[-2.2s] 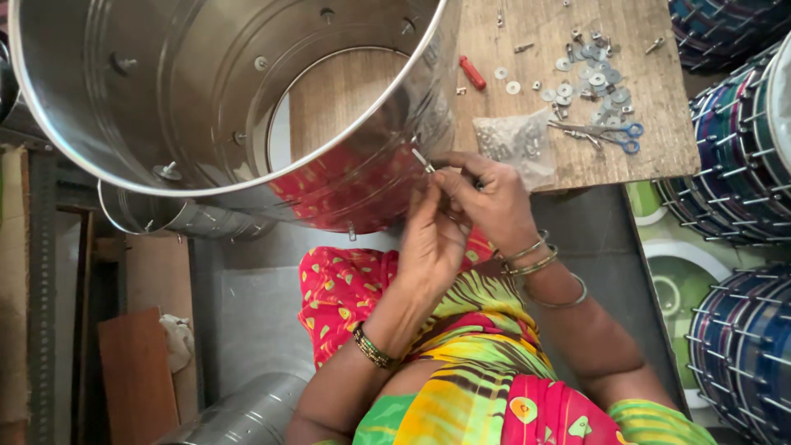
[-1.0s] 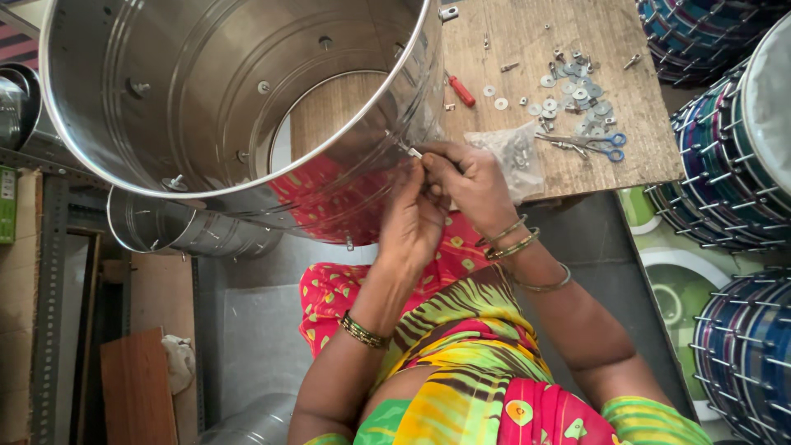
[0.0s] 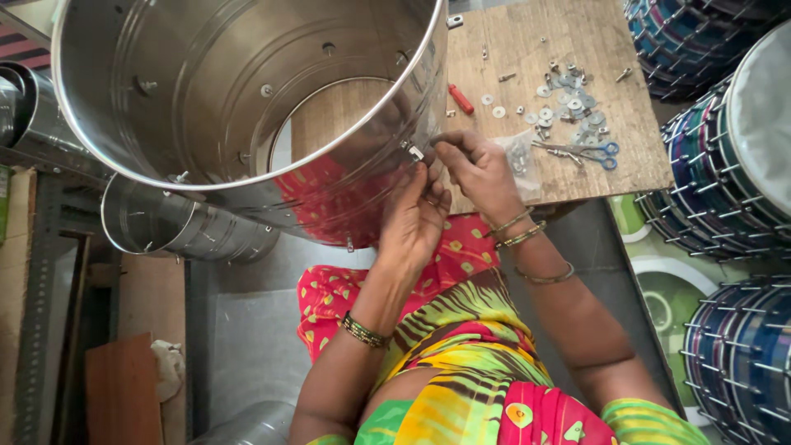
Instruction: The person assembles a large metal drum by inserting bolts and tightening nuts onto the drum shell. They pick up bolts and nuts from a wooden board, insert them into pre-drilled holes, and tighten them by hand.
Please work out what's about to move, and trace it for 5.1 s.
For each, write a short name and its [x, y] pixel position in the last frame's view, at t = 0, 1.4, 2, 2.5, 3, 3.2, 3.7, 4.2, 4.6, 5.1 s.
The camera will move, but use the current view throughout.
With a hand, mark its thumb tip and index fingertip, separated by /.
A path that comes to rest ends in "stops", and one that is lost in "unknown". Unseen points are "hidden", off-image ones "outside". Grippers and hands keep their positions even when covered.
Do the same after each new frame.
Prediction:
large steel drum shell: [272, 106] [262, 103] [231, 149] [293, 117] [338, 97] [338, 95] [346, 90] [347, 81] stops
small chrome lug bolt: [415, 153] [413, 162] [365, 251] [385, 233] [374, 227] [374, 225] [383, 238] stops
left hand: [419, 168]/[421, 162] [412, 171]/[415, 170] [362, 257]/[369, 255] [380, 242]/[392, 247] [372, 234]/[384, 235] [371, 236]/[389, 234] [385, 244]/[401, 248] [387, 240]/[400, 253] [388, 242]/[403, 246] [389, 241]/[404, 244]
right hand: [443, 150]/[437, 143] outside/[403, 4] [264, 198]/[284, 182] [361, 124]/[378, 120] [338, 138]/[357, 127] [323, 140]/[323, 129] [378, 213]/[374, 216] [373, 214]/[373, 217] [373, 217]/[376, 220] [374, 220]/[379, 223]

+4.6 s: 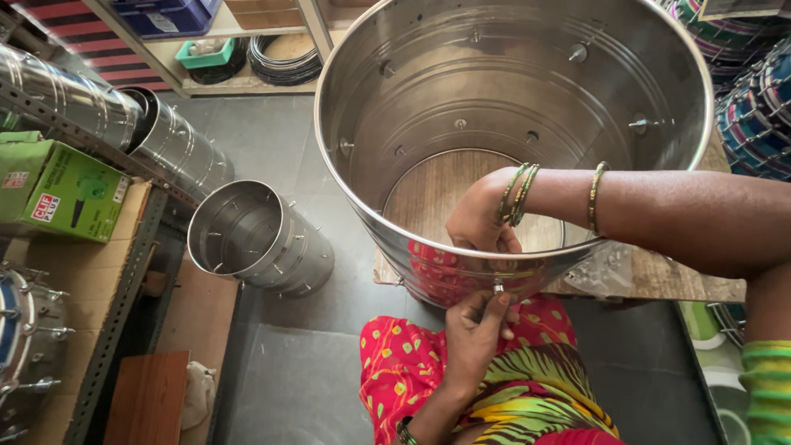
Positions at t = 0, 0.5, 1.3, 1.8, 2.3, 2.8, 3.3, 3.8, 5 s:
right hand: [492, 271]/[490, 274] [496, 274]/[493, 277] [501, 270]/[500, 274] [479, 265]/[483, 272] [477, 271]/[487, 278] [475, 270]/[492, 277] [473, 270]/[488, 278] [484, 279]/[496, 281] [489, 272]/[497, 274]

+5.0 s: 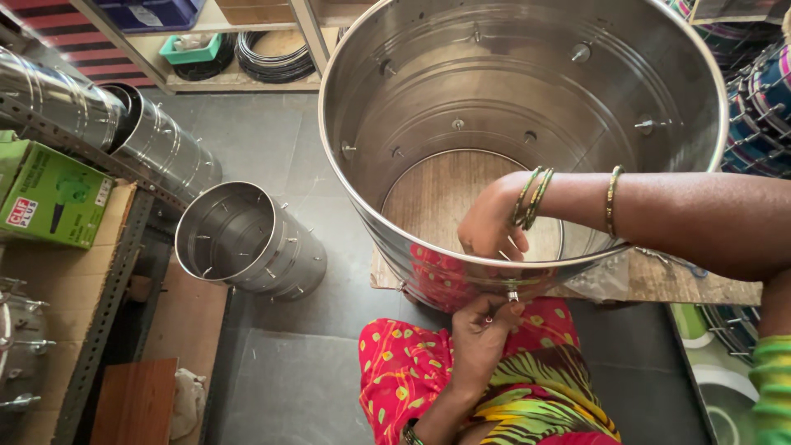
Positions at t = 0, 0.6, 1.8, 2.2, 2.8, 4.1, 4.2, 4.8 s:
right hand: [495, 276]/[502, 276] [497, 278]/[507, 274] [496, 279]/[491, 281] [494, 279]/[473, 272] [507, 290]/[509, 289] [508, 288]/[519, 277] [508, 288]/[519, 279] [505, 290]/[503, 294]

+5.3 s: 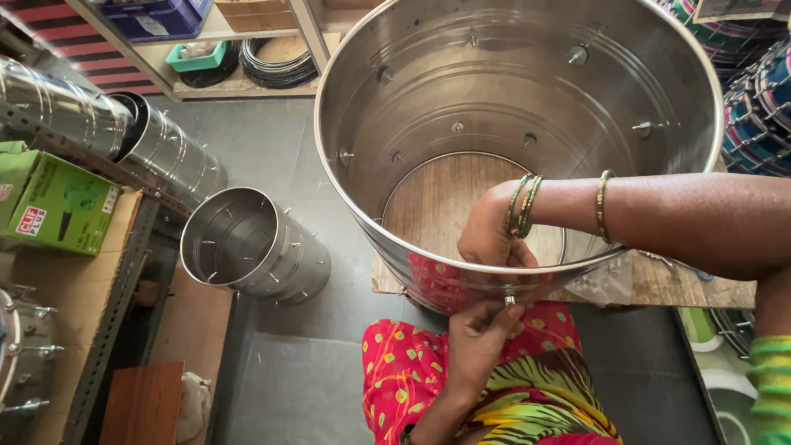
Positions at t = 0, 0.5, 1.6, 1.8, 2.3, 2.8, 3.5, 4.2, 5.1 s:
large steel drum shell: [504, 156] [495, 159] [480, 214] [495, 220] [541, 245] [579, 268] [580, 277] [550, 268] [534, 274]
left hand: [516, 310]/[518, 314] [509, 306]/[522, 307] [532, 402]/[532, 381] [538, 407]/[536, 381] [542, 428]/[550, 403] [524, 440]/[524, 415] [497, 415]/[501, 394] [487, 416]/[493, 395] [351, 201]/[351, 185]
right hand: [504, 289]/[509, 289] [479, 299]/[494, 299] [502, 375]/[502, 367] [509, 385]/[511, 375] [521, 413]/[524, 417] [519, 413]/[519, 407] [502, 392]/[503, 388] [496, 377]/[509, 375] [492, 387]/[497, 388]

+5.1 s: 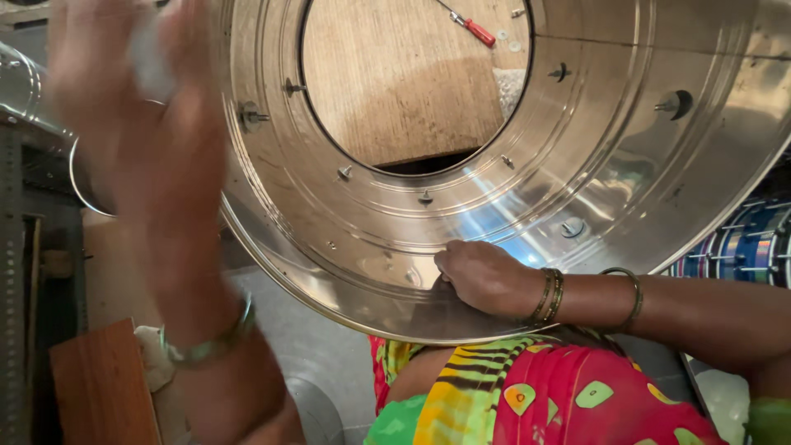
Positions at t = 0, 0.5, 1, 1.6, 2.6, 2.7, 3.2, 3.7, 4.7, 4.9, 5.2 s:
large steel drum shell: [476, 142] [479, 130] [488, 119] [475, 132] [534, 152] [536, 147] [535, 138] [510, 144] [554, 132] stops
left hand: [185, 51]/[177, 24] outside unknown

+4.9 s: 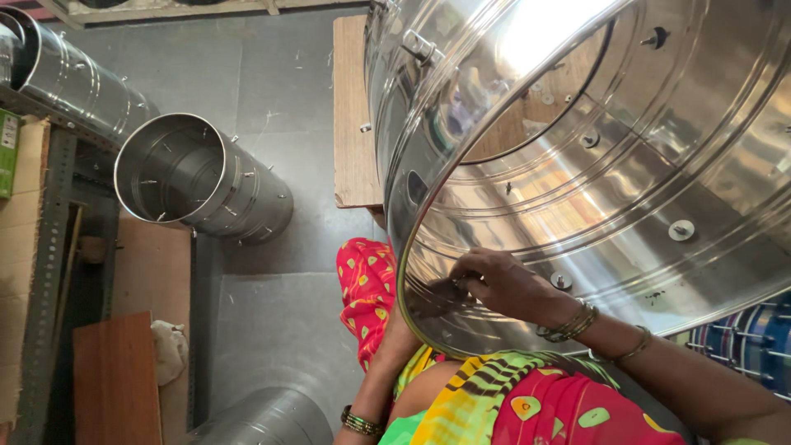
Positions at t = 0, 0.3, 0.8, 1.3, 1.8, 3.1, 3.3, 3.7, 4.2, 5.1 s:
large steel drum shell: [571, 161] [567, 161] [548, 162] [546, 159] [557, 161] [535, 164] [521, 149] [540, 125] [551, 125] [520, 126]
left hand: [445, 303]/[448, 283] [445, 308]/[450, 286] [437, 313]/[441, 294] [436, 309]/[443, 291] [438, 319]/[444, 297] [443, 338]/[444, 329] [421, 306]/[430, 312] [423, 296]/[429, 300] [403, 253]/[416, 246] [406, 239]/[408, 224]
right hand: [459, 283]/[459, 276] [459, 283]/[459, 278] [451, 286]/[453, 282] [451, 287]/[450, 282] [448, 290]/[452, 287] [447, 273]/[439, 268] [435, 254]/[429, 250] [429, 246]/[426, 242] [430, 233]/[428, 228] [425, 235]/[428, 226]

